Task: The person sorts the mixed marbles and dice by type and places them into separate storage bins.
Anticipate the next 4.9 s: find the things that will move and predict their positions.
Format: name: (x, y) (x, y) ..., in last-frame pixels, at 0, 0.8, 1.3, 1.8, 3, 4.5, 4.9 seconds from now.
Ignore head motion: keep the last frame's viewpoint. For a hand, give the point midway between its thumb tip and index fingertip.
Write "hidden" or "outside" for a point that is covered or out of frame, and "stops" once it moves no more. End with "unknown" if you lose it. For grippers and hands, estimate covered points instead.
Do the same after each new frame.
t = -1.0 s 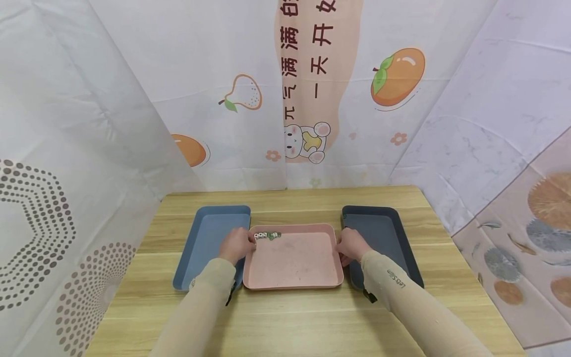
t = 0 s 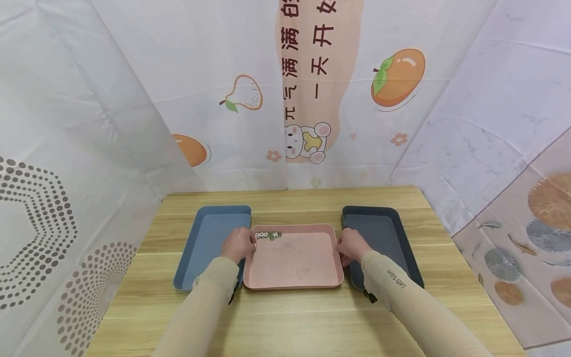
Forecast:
small white die: hidden (255, 245) (258, 244) (255, 236) (239, 232) stops
left hand: (250, 250) (254, 250) (257, 249) (255, 241) (237, 235) stops

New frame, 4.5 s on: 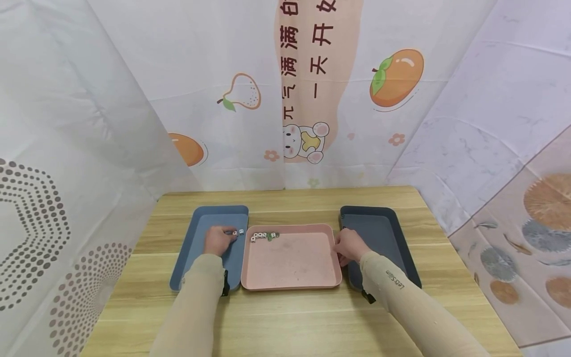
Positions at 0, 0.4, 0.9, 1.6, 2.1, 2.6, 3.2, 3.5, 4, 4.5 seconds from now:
left hand: (232, 235) (230, 234) (232, 228) (243, 229) (247, 232) (250, 235) (251, 240) stops

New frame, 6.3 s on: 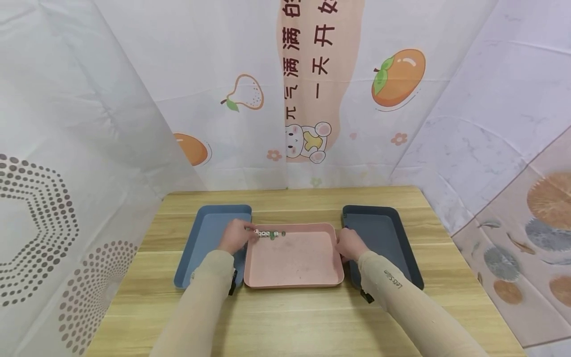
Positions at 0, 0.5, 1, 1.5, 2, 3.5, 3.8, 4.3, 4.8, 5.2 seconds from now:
small white die: (256, 231) (254, 225) (247, 222) (242, 224) (237, 227) (235, 233) stops
left hand: (255, 234) (251, 227) (244, 225) (239, 227) (233, 231) (231, 239) (231, 239) (232, 239) (231, 234) (237, 228)

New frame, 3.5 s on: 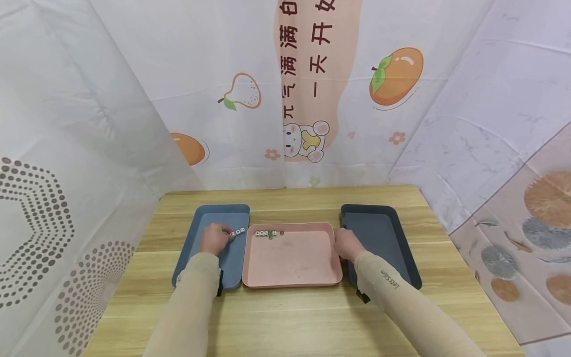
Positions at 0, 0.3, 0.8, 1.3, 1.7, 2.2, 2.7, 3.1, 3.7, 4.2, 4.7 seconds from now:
left hand: (228, 239) (229, 239) (229, 239) (229, 234) (235, 228) (245, 229) (251, 231) (253, 233) (253, 234) stops

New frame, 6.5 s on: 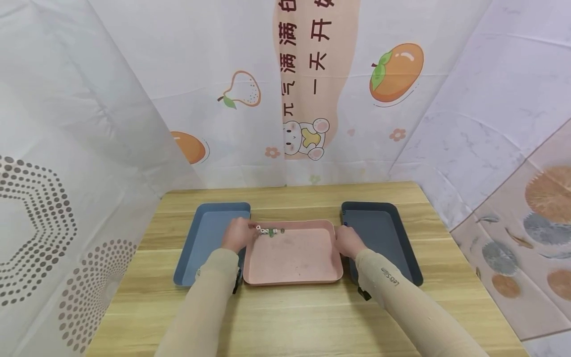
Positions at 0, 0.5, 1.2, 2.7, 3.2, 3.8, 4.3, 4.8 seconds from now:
small white die: (259, 227) (251, 224) (242, 224) (229, 230) stops
left hand: (256, 231) (247, 227) (238, 228) (224, 235) stops

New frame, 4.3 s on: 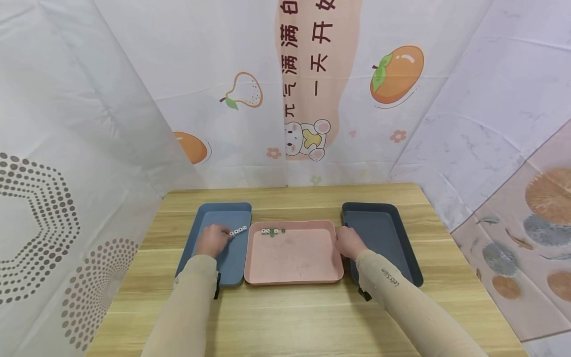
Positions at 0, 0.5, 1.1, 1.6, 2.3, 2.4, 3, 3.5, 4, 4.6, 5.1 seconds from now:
left hand: (226, 239) (227, 238) (228, 238) (227, 236) (238, 227) (240, 226) (253, 227) (258, 228) (258, 231) stops

